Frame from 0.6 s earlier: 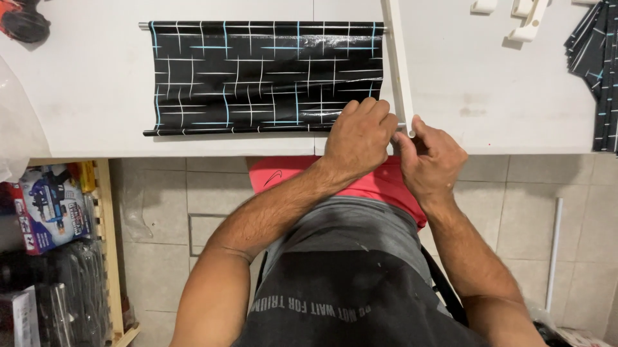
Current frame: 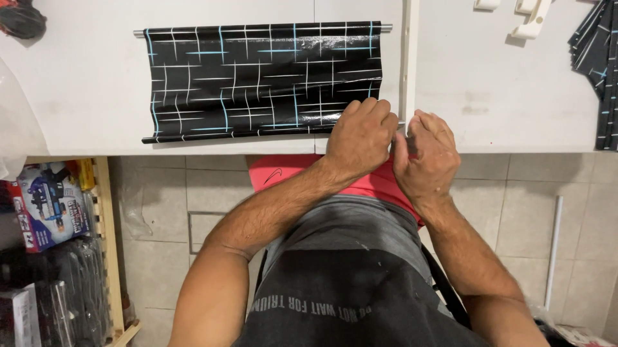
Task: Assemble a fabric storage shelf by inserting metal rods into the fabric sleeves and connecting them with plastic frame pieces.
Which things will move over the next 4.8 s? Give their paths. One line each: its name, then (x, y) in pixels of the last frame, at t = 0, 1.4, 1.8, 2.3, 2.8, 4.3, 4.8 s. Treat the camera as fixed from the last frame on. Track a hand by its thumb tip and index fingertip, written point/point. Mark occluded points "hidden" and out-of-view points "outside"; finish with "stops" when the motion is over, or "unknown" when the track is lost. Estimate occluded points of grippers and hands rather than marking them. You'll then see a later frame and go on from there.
left hand: (389, 127)/(384, 132) (383, 23)/(373, 5) outside outside outside outside outside
right hand: (395, 130)/(410, 123) (424, 30)/(426, 21) (398, 15)/outside (401, 15)/outside (402, 16)/outside (397, 19)/outside (395, 18)/outside

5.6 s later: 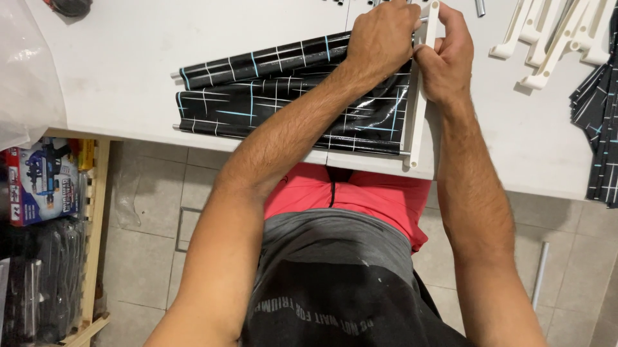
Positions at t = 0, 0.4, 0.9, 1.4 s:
white plastic frame piece: (422, 86) (421, 91) (418, 97) (434, 81)
left hand: (411, 27)/(403, 34) (394, 37)/(396, 42) (400, 43)/(392, 46) unknown
right hand: (424, 53)/(424, 8) (420, 57)/(414, 22) (414, 60)/(412, 24) (444, 40)/outside

